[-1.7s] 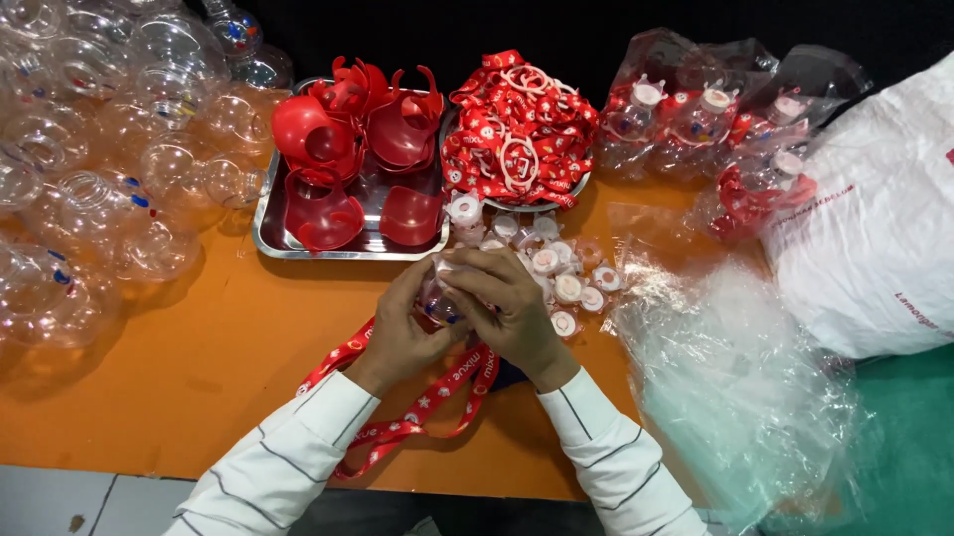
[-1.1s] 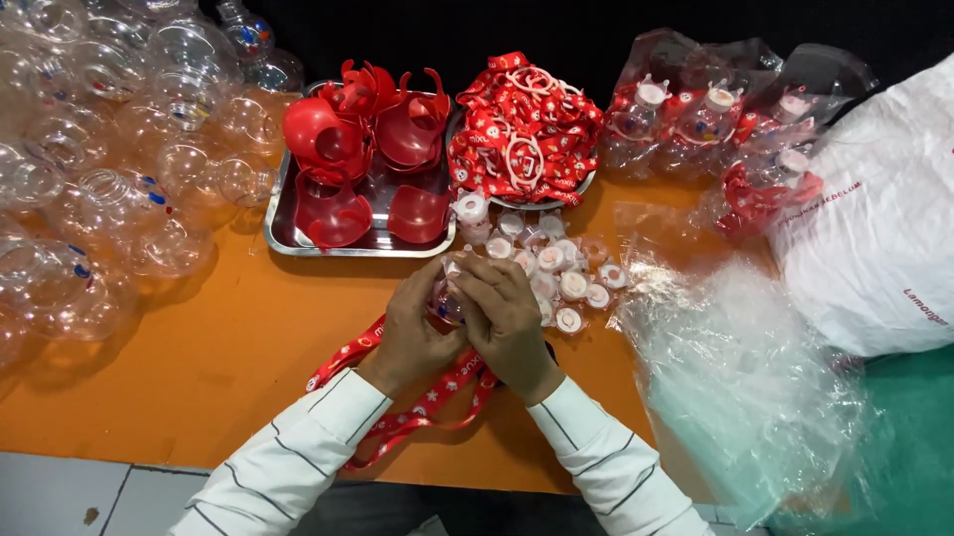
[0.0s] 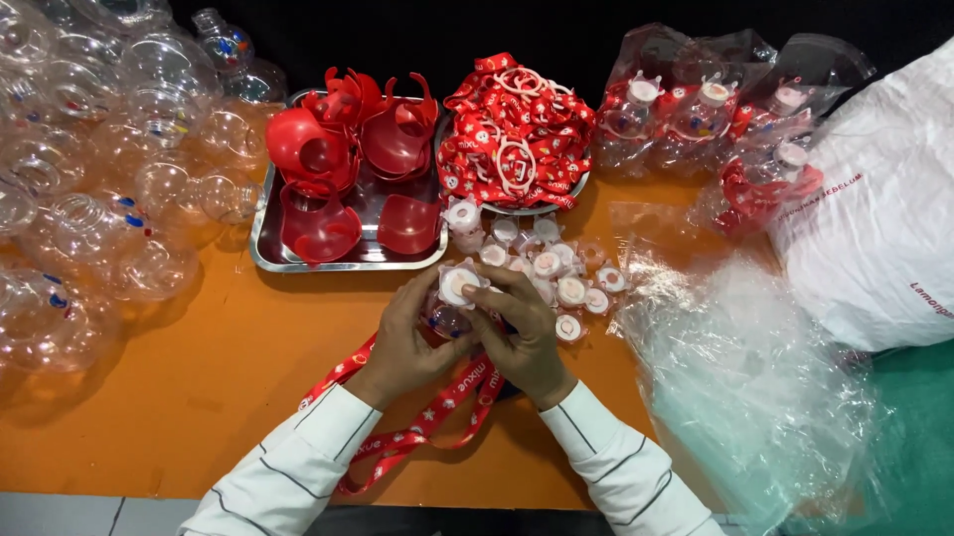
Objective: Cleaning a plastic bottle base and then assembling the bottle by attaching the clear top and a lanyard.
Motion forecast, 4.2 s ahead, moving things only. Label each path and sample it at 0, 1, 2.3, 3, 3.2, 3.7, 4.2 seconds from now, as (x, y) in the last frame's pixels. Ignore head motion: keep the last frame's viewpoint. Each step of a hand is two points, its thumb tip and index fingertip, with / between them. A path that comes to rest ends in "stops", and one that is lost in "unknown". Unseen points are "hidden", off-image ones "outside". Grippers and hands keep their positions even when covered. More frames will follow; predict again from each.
red printed lanyard: (432, 411) (437, 411) (442, 399) (434, 408) (419, 413) (409, 421) (409, 419)
white bottle cap: hidden hidden (522, 270) (480, 285) (457, 289) (440, 295) (452, 293)
right hand: (468, 306)/(462, 287) (448, 308)/(473, 239) (505, 291)/(521, 239) (484, 296)/(483, 270) (454, 310)/(457, 278) (437, 330)/(439, 276) (433, 321)/(439, 269)

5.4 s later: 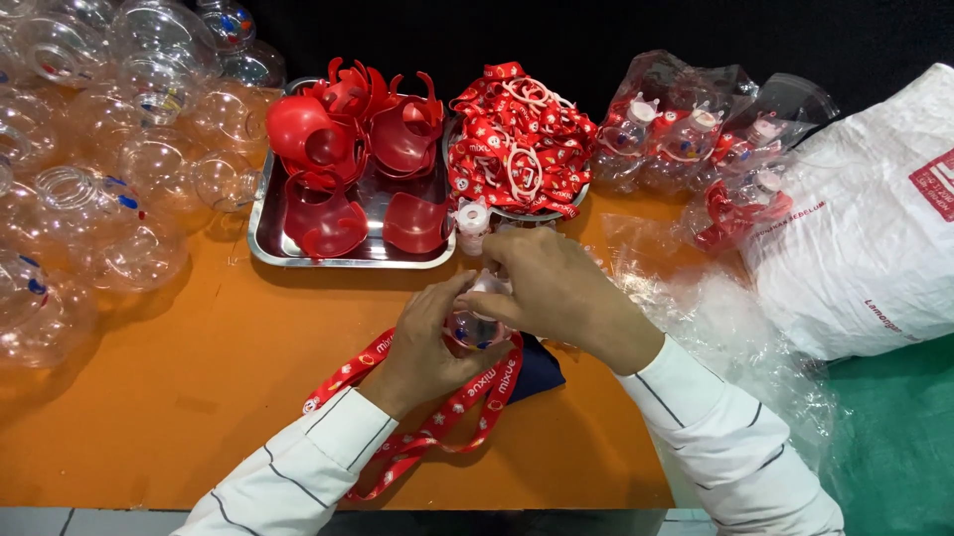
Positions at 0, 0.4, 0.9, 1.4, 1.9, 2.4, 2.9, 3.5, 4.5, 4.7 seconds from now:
red printed lanyard: (438, 418) (438, 419) (440, 419) (442, 429) (458, 443) (427, 421) (450, 436) (532, 460) (567, 193) (573, 179)
left hand: (511, 349)/(475, 274) (514, 348)/(479, 274) (511, 346)/(473, 273) (516, 342)/(470, 267) (505, 366)/(468, 268) (438, 503)/(420, 438) (481, 512)/(490, 500) (458, 502)/(455, 493) (463, 206)/(471, 184) (482, 213)/(495, 170)
right hand: (463, 301)/(486, 276) (474, 327)/(474, 285) (478, 316)/(466, 233) (514, 324)/(528, 249) (506, 347)/(510, 284) (526, 342)/(538, 280) outside/(469, 471) (647, 442)/(626, 431) (654, 193)/(667, 148) (667, 178)/(665, 148)

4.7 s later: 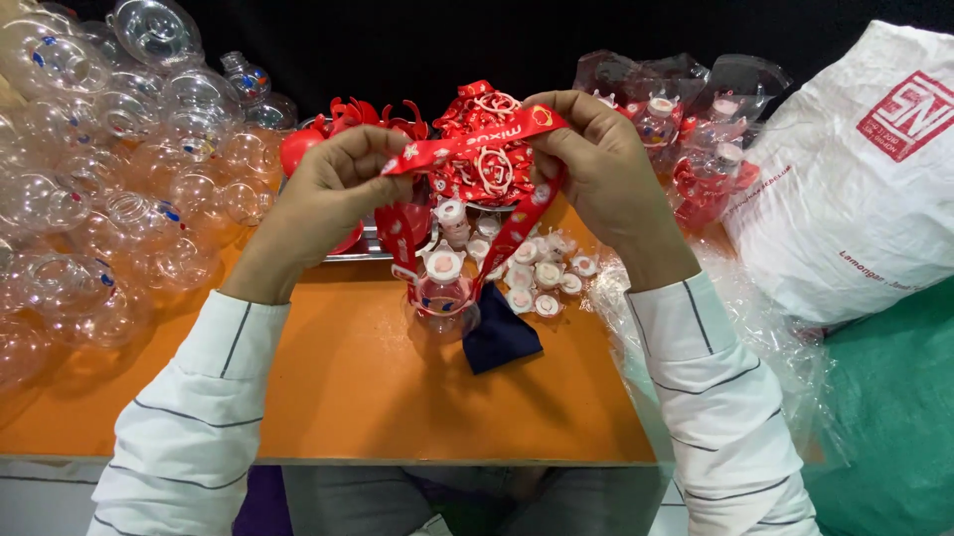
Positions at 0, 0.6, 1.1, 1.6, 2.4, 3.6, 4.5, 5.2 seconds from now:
clear plastic bottle: (443, 302) (431, 300) (445, 299) (437, 301) (436, 305) (449, 311) (460, 296) (454, 279)
red printed lanyard: (467, 147) (463, 132) (449, 112) (449, 117) (474, 112) (494, 165) (403, 220) (399, 305)
white bottle cap: (443, 265) (420, 261) (453, 256) (435, 260) (429, 267) hidden (403, 255) hidden
left hand: (404, 183)/(411, 150) (418, 138)/(431, 115) (442, 111)/(439, 105) (418, 78)/(391, 113) (448, 143)/(454, 125) (489, 231)/(488, 238) (364, 185)/(377, 200) (388, 283)/(359, 259)
right hand: (538, 137)/(527, 113) (493, 147)/(487, 95) (497, 131)/(482, 100) (506, 110)/(502, 128) (499, 76)/(493, 44) (551, 71)/(543, 45) (480, 306)/(483, 244) (408, 274)/(485, 254)

